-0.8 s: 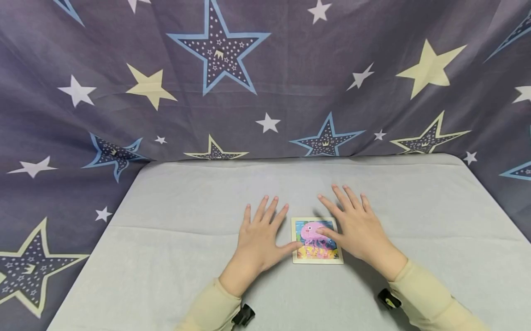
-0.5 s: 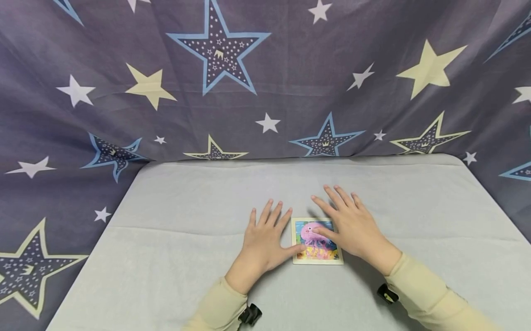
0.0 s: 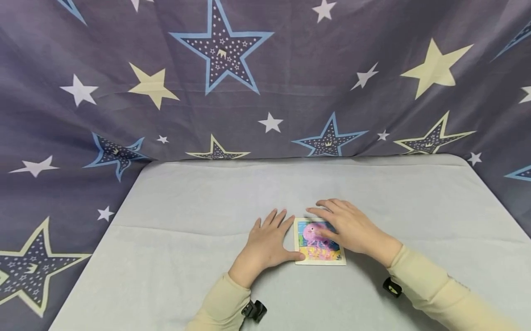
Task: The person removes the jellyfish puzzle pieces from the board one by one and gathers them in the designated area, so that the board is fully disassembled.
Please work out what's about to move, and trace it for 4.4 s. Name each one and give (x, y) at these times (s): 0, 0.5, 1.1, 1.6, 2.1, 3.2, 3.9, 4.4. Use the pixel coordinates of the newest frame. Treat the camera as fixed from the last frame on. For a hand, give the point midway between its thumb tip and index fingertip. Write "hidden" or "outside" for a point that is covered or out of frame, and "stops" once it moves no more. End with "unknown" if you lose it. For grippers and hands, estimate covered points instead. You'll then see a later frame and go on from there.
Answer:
blue and pink corner puzzle piece: (304, 227) (304, 227) (304, 227) (304, 227) (304, 227) (305, 226) (307, 225) (315, 221)

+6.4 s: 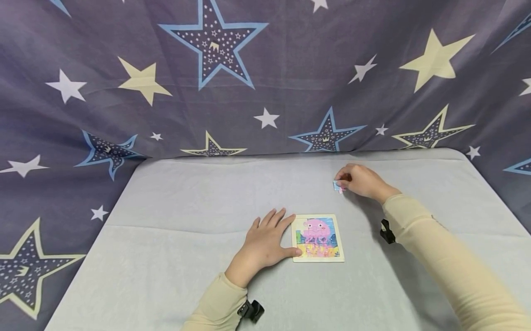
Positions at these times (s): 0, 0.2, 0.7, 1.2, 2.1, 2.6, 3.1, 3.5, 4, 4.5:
pink jellyfish face puzzle piece: (315, 224) (315, 224) (315, 224) (315, 224) (314, 224) (314, 223) (315, 221) (316, 219) (340, 210) (353, 195)
right hand: (330, 182) (330, 182) (319, 197) (308, 220) (303, 228) (303, 227) (303, 225) (308, 218) (331, 207) (346, 192)

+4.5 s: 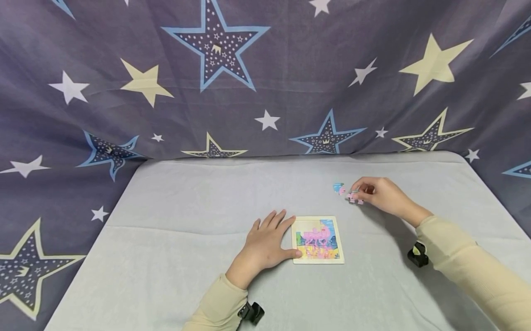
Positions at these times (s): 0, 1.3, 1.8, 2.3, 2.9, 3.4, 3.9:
right hand: (346, 194) (345, 185) (342, 185) (330, 203) (318, 227) (317, 232) (317, 231)

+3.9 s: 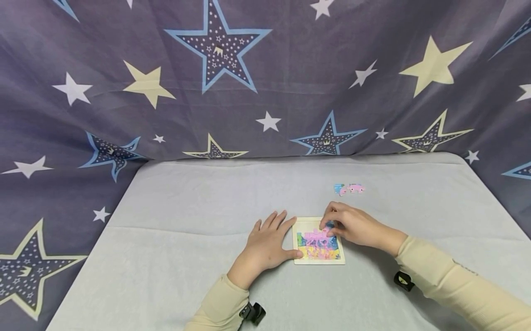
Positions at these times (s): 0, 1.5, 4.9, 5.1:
blue and pink corner puzzle piece: (329, 225) (344, 213) (369, 189) (368, 189)
right hand: (318, 232) (332, 213) (361, 184) (356, 188)

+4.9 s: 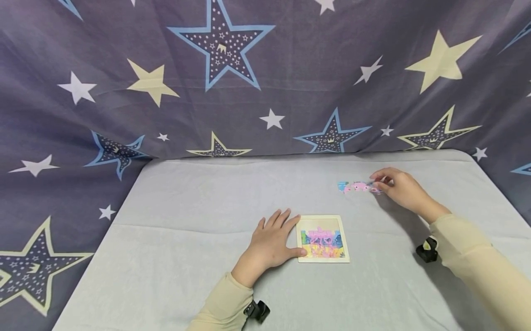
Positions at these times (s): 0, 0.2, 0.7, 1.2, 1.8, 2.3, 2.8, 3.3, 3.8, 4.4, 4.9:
right hand: (365, 182) (360, 186) (348, 202) (329, 220) (311, 231) (306, 235) (301, 238) (299, 238) (301, 238) (302, 237) (305, 233)

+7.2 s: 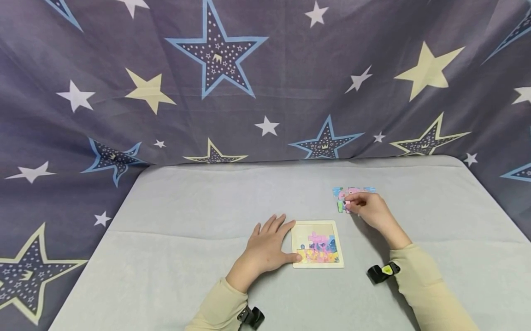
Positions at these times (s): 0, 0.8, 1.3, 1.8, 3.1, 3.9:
right hand: (340, 203) (338, 200) (322, 210) (309, 231) (307, 241) (308, 241)

